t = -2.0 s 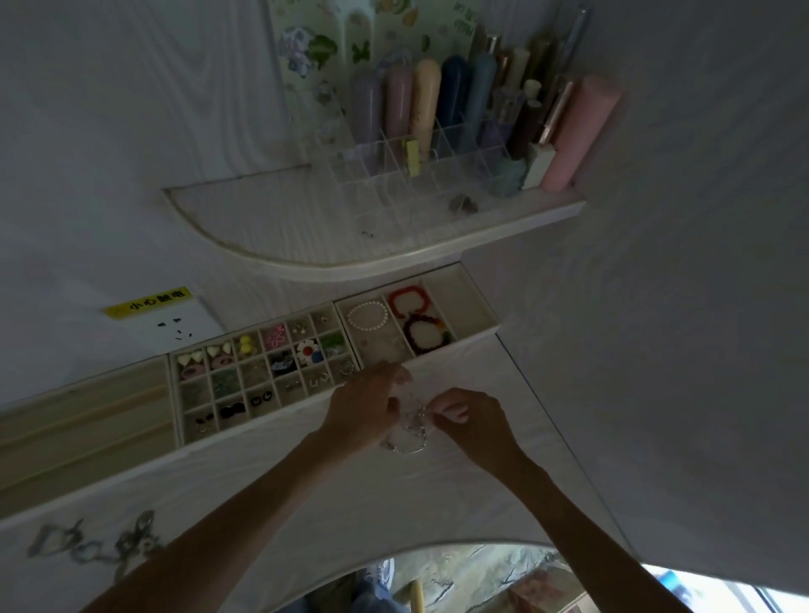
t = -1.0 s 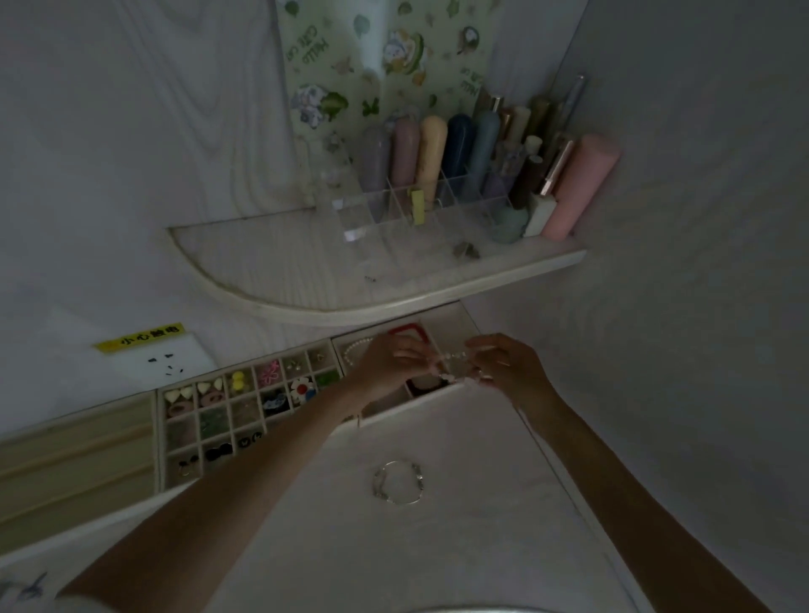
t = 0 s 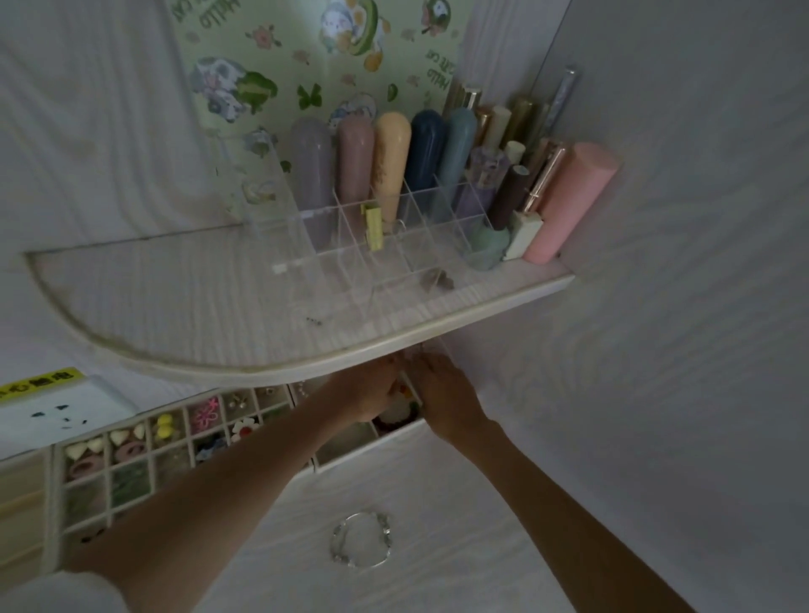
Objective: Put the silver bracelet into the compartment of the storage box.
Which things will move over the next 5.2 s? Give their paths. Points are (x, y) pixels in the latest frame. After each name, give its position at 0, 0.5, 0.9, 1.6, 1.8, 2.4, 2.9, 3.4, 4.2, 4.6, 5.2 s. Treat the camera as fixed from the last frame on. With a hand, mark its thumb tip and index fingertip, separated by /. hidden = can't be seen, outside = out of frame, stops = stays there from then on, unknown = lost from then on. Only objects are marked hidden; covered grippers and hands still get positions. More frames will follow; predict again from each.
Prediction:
silver bangle bracelet: (362, 538) (362, 538) (362, 538) (362, 538) (362, 538) (362, 538) (364, 542) (431, 399) (434, 376) (437, 383) (440, 385)
left hand: (396, 376)/(399, 369) (397, 378)/(413, 347) (402, 377)/(407, 352) (404, 380)/(412, 345) (407, 378)/(410, 349) (348, 496)/(357, 486) (353, 528)/(354, 503) (416, 390)/(412, 387) (415, 365)/(420, 364) (398, 378)/(405, 373) (423, 386)/(435, 380)
right hand: (422, 391)/(408, 362) (432, 395)/(426, 362) (438, 430)/(431, 390) (435, 395)/(433, 353) (429, 393)/(429, 351) (384, 522)/(389, 500) (381, 512)/(380, 512) (457, 385)/(453, 387) (460, 397)/(447, 370) (468, 413)/(456, 375) (466, 405)/(450, 369)

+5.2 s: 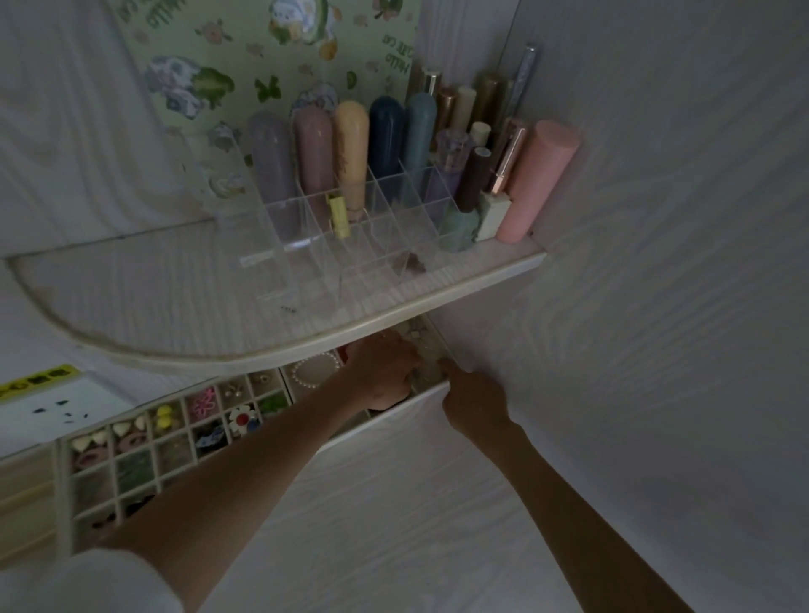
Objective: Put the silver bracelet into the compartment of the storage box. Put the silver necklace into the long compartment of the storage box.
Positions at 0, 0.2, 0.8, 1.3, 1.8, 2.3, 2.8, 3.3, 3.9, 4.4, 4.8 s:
left hand: (412, 367)/(425, 361) (410, 371)/(419, 370) (377, 391)/(400, 373) outside/(50, 551) outside outside outside outside outside outside outside
right hand: (455, 384)/(439, 350) (446, 382)/(433, 350) (443, 392)/(439, 371) (148, 542)/(137, 544) outside outside outside outside outside outside outside

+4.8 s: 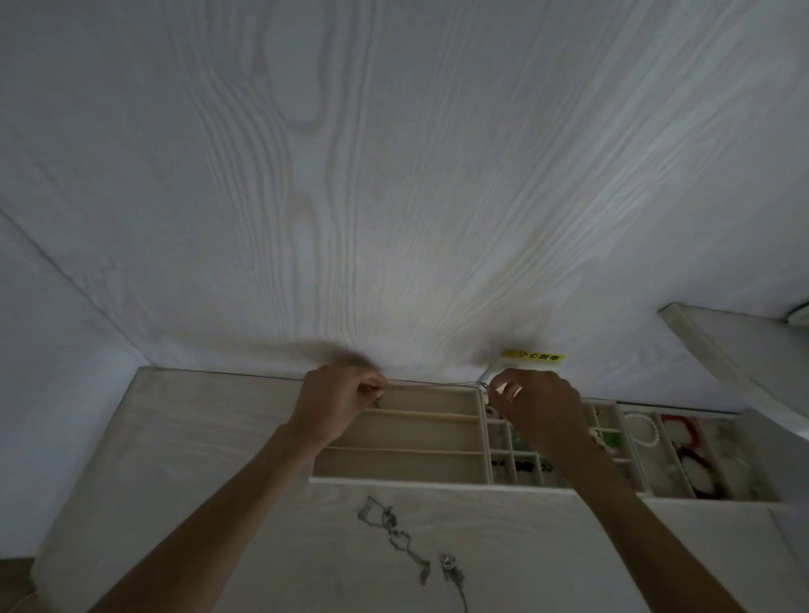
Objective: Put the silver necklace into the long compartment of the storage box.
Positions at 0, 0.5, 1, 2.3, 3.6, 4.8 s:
dark silver chain necklace: (432, 387) (399, 399) (404, 399) (405, 401) stops
left hand: (384, 391)/(385, 385) (341, 392)/(343, 385) (346, 389)/(350, 382) (351, 406)/(347, 404) (358, 486)/(365, 480) (390, 529)/(380, 511)
right hand: (490, 386)/(492, 387) (456, 393)/(452, 398) (456, 394)/(454, 388) (468, 419)/(454, 399) (470, 520)/(455, 504) (383, 536)/(378, 522)

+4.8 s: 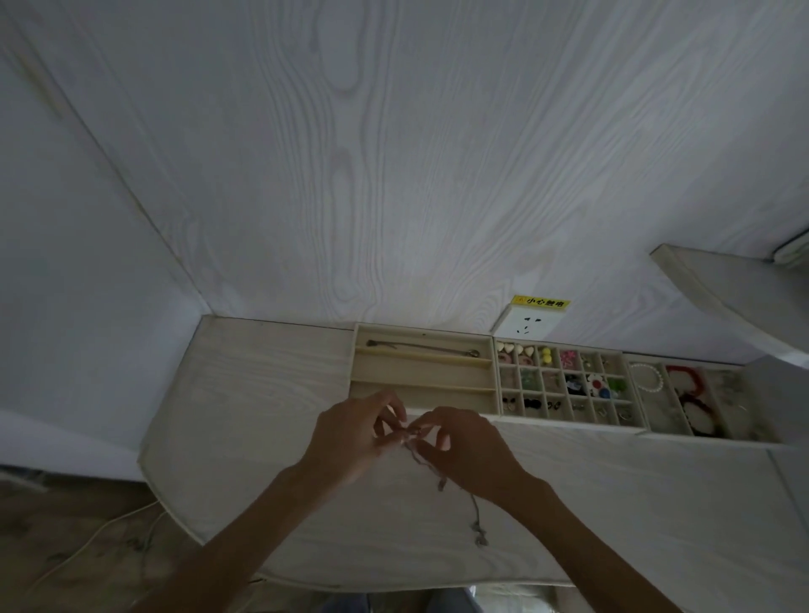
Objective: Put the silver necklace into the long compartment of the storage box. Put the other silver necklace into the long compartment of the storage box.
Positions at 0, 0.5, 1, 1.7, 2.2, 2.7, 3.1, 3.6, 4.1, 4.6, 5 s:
thin silver chain necklace: (415, 445) (432, 422) (449, 358) (472, 335) (447, 356) (422, 365) stops
left hand: (413, 434)/(404, 420) (439, 450)/(461, 374) (417, 359)/(439, 389) (421, 342)/(423, 346) (397, 361)/(396, 359) (366, 354)/(371, 351) (364, 353)/(367, 352) (357, 357)/(359, 358) (370, 363)/(367, 360) (367, 358)/(365, 357) (366, 375)/(364, 369)
right hand: (407, 439)/(403, 431) (437, 387)/(435, 388) (531, 307)/(524, 321) (534, 324)/(533, 329) (504, 356)/(500, 375) (481, 368)/(478, 366) (483, 367)/(477, 375) (507, 386)/(487, 373) (505, 397)/(482, 386) (504, 407)/(483, 387) (514, 395)/(491, 384)

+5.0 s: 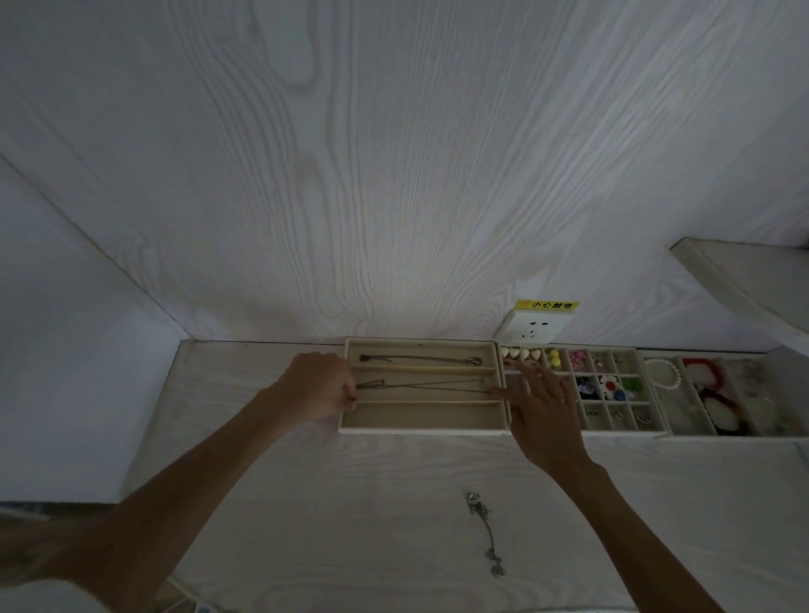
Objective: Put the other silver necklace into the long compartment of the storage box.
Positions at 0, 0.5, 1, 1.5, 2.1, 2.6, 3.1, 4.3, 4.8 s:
silver pendant necklace: (488, 532) (488, 532) (488, 532) (487, 532) (490, 525) (464, 496) (487, 404) (423, 408) (424, 414)
left hand: (362, 397)/(359, 389) (392, 382)/(390, 373) (478, 505)/(486, 490) (470, 506)/(467, 494) (462, 469)/(471, 468) (467, 484)/(476, 466) (430, 430)/(433, 430) (359, 406)/(356, 405) (351, 404)/(350, 405)
right hand: (524, 406)/(498, 394) (523, 410)/(502, 388) (513, 521)/(507, 505) (508, 525)/(498, 513) (458, 481)/(458, 457) (461, 438)/(467, 434) (565, 379)/(570, 373) (487, 413)/(493, 429) (488, 414)/(487, 416)

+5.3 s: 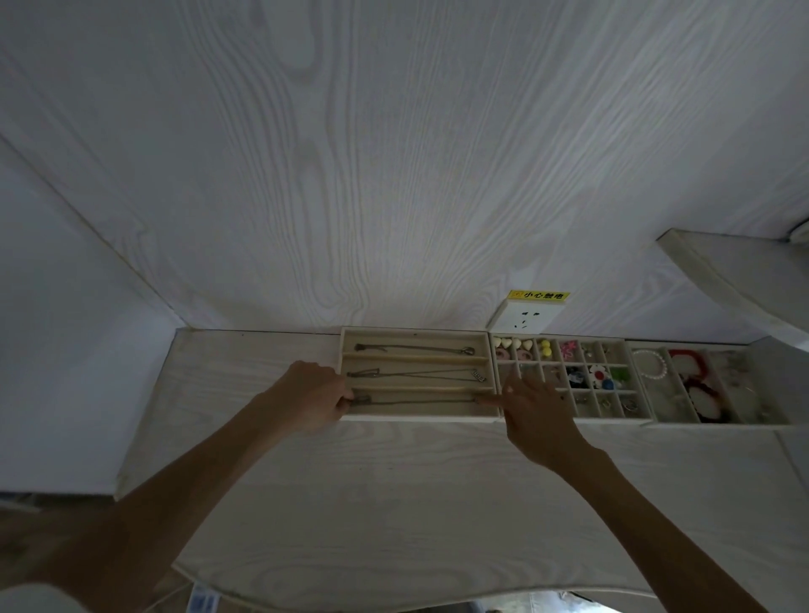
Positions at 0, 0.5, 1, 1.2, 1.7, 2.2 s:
left hand: (353, 390)/(356, 396) (351, 399)/(348, 403) (354, 400)/(371, 392) (353, 403)/(370, 391) (352, 410)/(372, 393) (348, 406)/(360, 397)
right hand: (518, 421)/(484, 403) (516, 418)/(479, 397) (523, 444)/(489, 413) (528, 444)/(494, 416) (517, 428)/(486, 404) (512, 427)/(483, 404)

